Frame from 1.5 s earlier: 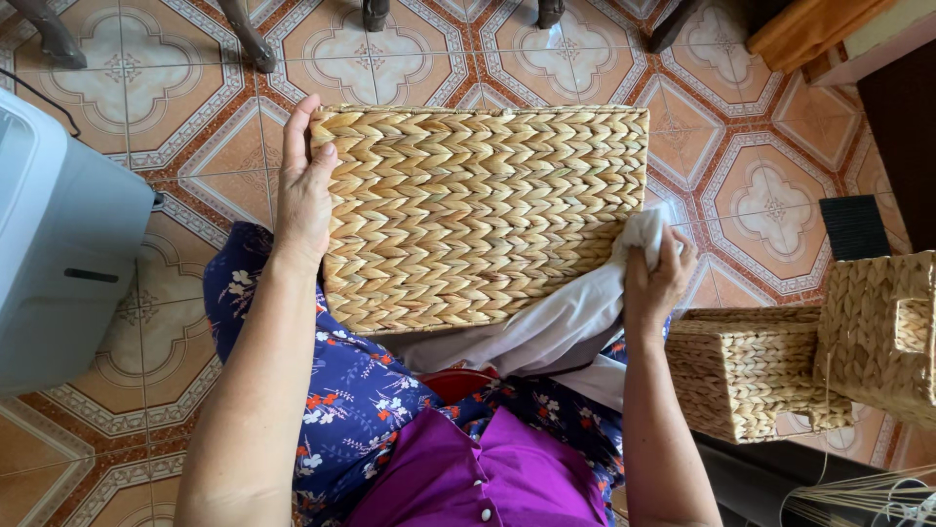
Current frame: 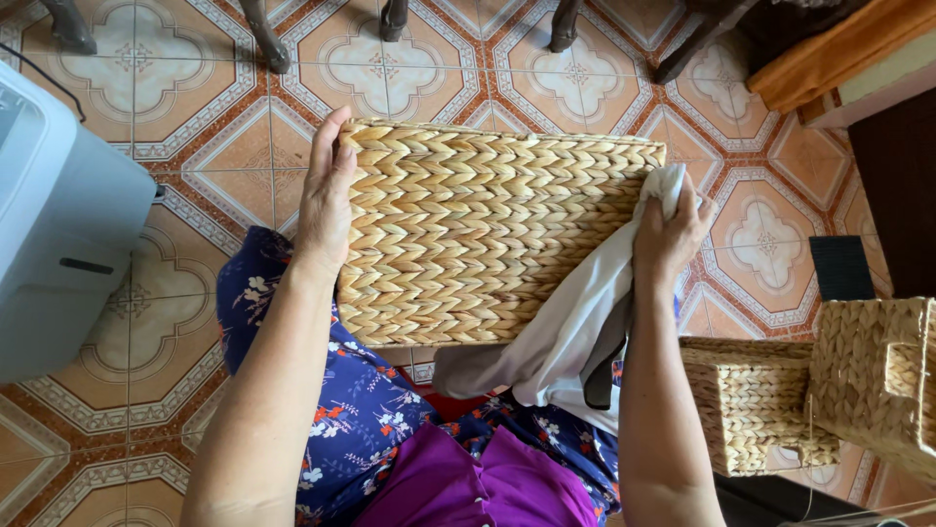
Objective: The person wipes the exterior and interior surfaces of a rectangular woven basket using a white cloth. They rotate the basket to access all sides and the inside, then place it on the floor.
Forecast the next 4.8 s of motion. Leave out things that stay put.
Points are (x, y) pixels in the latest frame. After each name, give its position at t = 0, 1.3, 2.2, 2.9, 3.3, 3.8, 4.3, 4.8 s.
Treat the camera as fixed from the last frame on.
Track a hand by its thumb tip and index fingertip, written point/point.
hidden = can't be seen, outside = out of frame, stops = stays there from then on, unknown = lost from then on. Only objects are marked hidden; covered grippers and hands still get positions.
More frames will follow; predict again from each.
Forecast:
white cloth with dark trim: (585, 315) (513, 289) (518, 301) (551, 332) (515, 324) (555, 351) (511, 354) (573, 351)
left hand: (344, 147)/(345, 112) (311, 149)/(337, 114) (308, 146)/(336, 109) (317, 149)/(341, 111) (302, 147)/(339, 111) (308, 152)/(337, 109) (318, 145)/(339, 104) (330, 136)/(344, 103)
right hand: (651, 198)/(676, 172) (500, 197)/(514, 151) (515, 234)/(520, 183) (539, 290)/(537, 244) (432, 302)/(405, 261) (502, 334)/(497, 293) (404, 349)/(383, 305) (621, 305)/(640, 278)

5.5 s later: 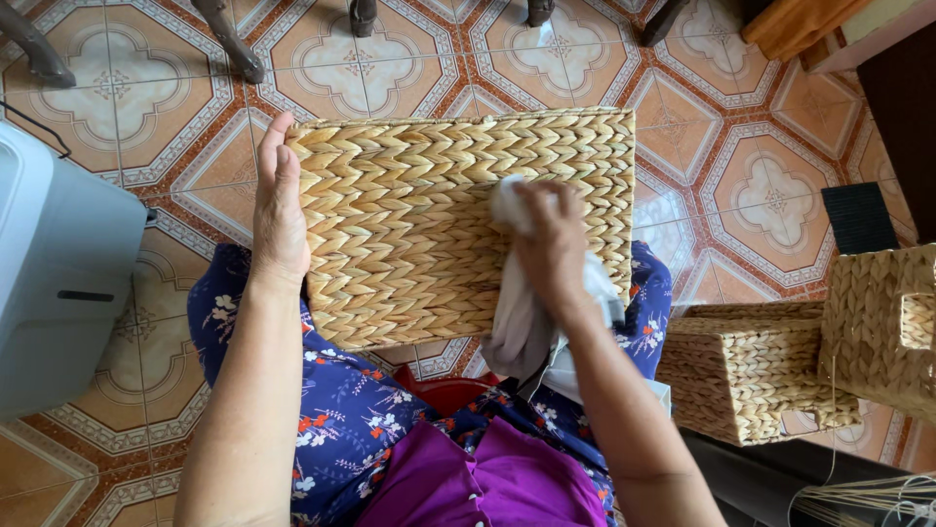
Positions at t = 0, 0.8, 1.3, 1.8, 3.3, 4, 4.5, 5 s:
white cloth with dark trim: (544, 293) (539, 272) (529, 265) (479, 276) (556, 310) (499, 322) (567, 323) (553, 325)
left hand: (276, 150)/(287, 113) (276, 155)/(291, 119) (259, 157)/(284, 119) (259, 163)/(282, 124) (258, 164)/(285, 122) (259, 161)/(285, 119) (260, 160)/(286, 115) (264, 156)/(289, 113)
right hand: (526, 225)/(529, 186) (552, 175)/(558, 136) (489, 181)/(494, 141) (441, 192)/(434, 141) (594, 244)/(615, 210) (415, 308)/(387, 267) (591, 279)/(609, 244) (532, 298)/(535, 258)

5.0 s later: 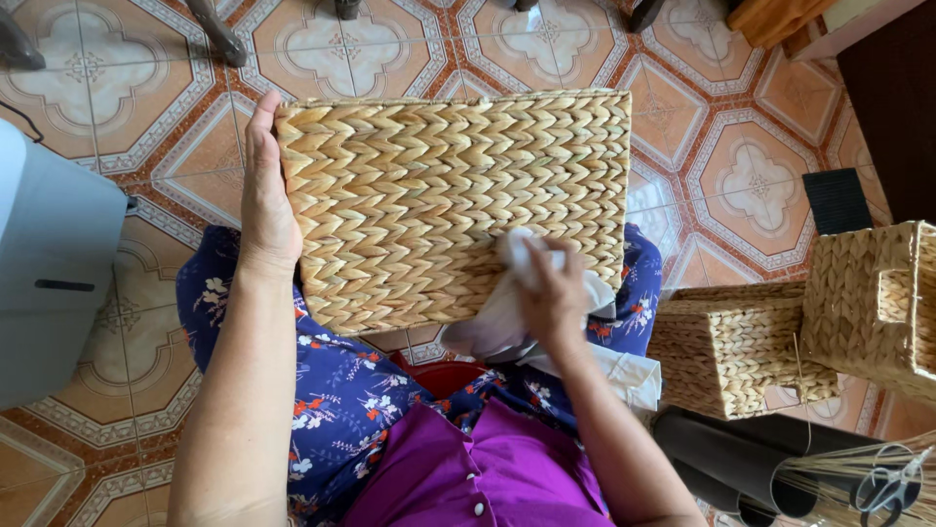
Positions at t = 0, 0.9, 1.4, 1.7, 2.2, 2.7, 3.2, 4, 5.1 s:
white cloth with dark trim: (548, 307) (561, 237) (516, 213) (565, 254) (454, 234) (491, 254) (445, 286) (466, 332) (542, 309)
left hand: (252, 136)/(276, 93) (254, 129)/(275, 91) (249, 132)/(270, 94) (244, 137)/(273, 96) (228, 144)/(262, 102) (224, 148)/(261, 102) (230, 149)/(263, 103) (237, 147)/(263, 100) (249, 136)/(268, 96)
right hand: (527, 281)/(529, 241) (580, 153)/(615, 105) (465, 176)/(452, 125) (600, 162)/(620, 113) (365, 189)/(334, 135) (488, 165)/(495, 117) (340, 273)/(308, 221) (366, 354)/(328, 324) (482, 280)/(476, 236)

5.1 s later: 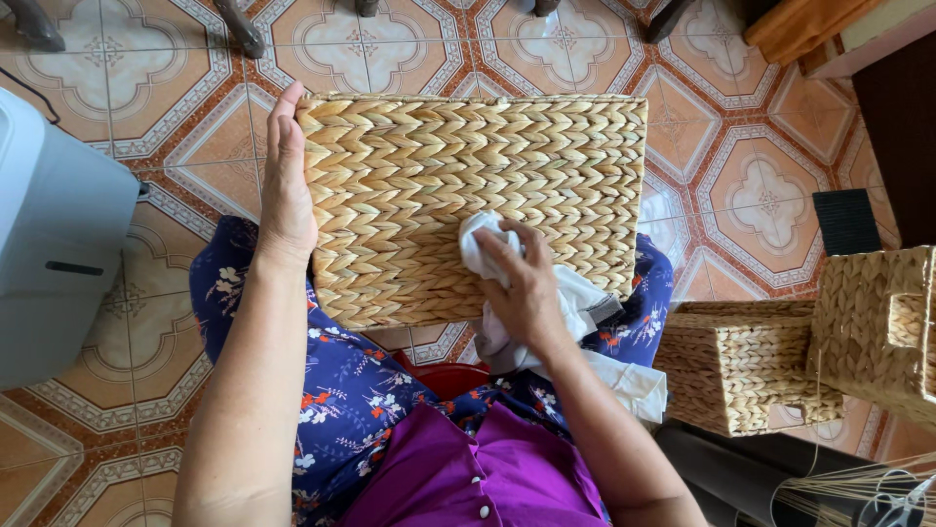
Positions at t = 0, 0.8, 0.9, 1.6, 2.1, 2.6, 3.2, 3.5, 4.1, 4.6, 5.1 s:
white cloth with dark trim: (559, 310) (547, 265) (566, 265) (548, 246) (519, 261) (502, 326) (559, 332) (542, 334) (545, 327) (519, 343) (578, 288)
right hand: (498, 278)/(497, 234) (548, 174)/(558, 133) (599, 160)/(616, 125) (567, 146)/(572, 99) (490, 190)/(491, 135) (418, 308)/(404, 263) (540, 292)/(548, 252) (510, 298)/(517, 261) (501, 291)/(508, 248) (405, 314)/(391, 277) (598, 233)/(619, 203)

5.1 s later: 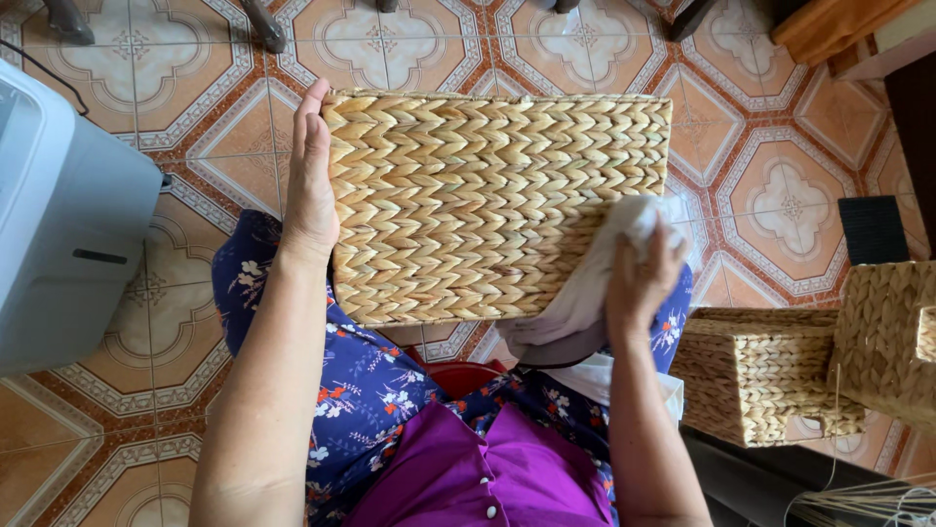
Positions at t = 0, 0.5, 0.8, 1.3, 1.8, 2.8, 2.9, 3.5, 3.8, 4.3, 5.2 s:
large rectangular woven basket: (497, 208) (500, 210) (495, 212) (492, 213) (492, 217) (493, 206) (493, 206) (505, 217) (503, 236) (515, 216) (524, 303)
white cloth with dark trim: (597, 293) (493, 288) (575, 293) (525, 254) (486, 309) (751, 383) (785, 404) (642, 324) (640, 349) (640, 369) (666, 383)
left hand: (310, 122)/(325, 81) (312, 121)/(328, 84) (309, 123)/(326, 84) (304, 129)/(322, 90) (290, 132)/(318, 92) (315, 120)/(324, 83) (315, 118)/(327, 82) (315, 132)/(331, 100) (318, 106)/(314, 125) (303, 134)/(312, 86) (359, 271)/(304, 225)
right hand: (619, 238)/(641, 209) (447, 216)/(447, 174) (650, 177)/(672, 147) (496, 139)/(505, 86) (367, 274)/(341, 218) (877, 401)/(911, 374) outside (698, 264)/(696, 250) (681, 288)/(684, 264) (687, 319)/(686, 290) (734, 316)/(724, 290)

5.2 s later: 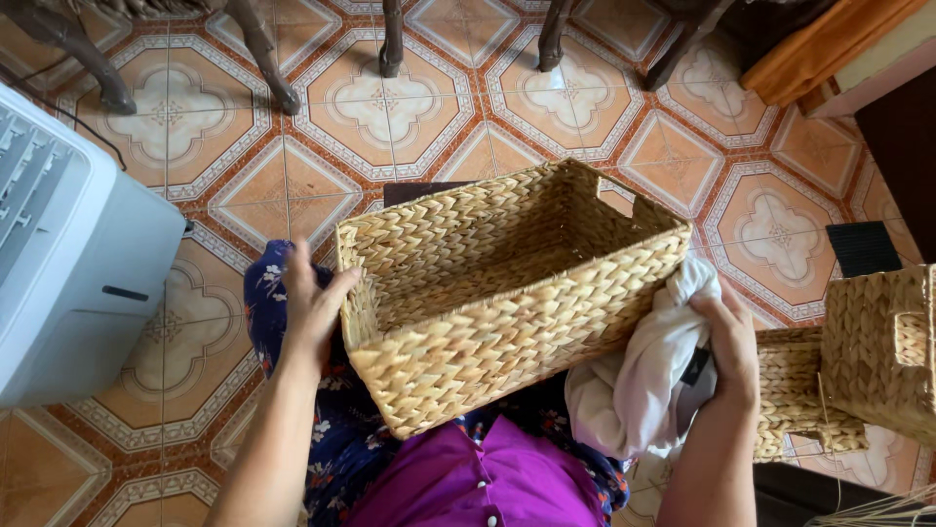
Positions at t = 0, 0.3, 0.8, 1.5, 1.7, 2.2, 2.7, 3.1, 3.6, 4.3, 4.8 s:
large rectangular woven basket: (509, 293) (511, 274) (520, 257) (515, 229) (527, 221) (539, 225) (545, 220) (538, 230) (540, 219) (531, 227) (549, 220)
white cloth with dark trim: (646, 366) (645, 384) (639, 425) (780, 425) (744, 372) (576, 349) (597, 371) (552, 346) (588, 365) (517, 359) (588, 375)
left hand: (359, 267)/(309, 227) (358, 294)/(353, 232) (341, 285)/(321, 201) (327, 294)/(299, 244) (333, 291)/(306, 245) (353, 294)/(325, 250) (357, 288)/(333, 245) (359, 289)/(332, 247) (353, 288)/(333, 244) (358, 285)/(334, 241) (358, 289)/(342, 238)
right hand: (703, 298)/(693, 276) (700, 339)/(693, 301) (682, 373)/(669, 346) (706, 370)/(710, 350) (651, 370)/(652, 339) (450, 299)/(428, 282) (569, 292)/(565, 267) (424, 328)/(404, 301) (567, 299)/(578, 258) (443, 339)/(436, 301) (579, 298)/(572, 277)

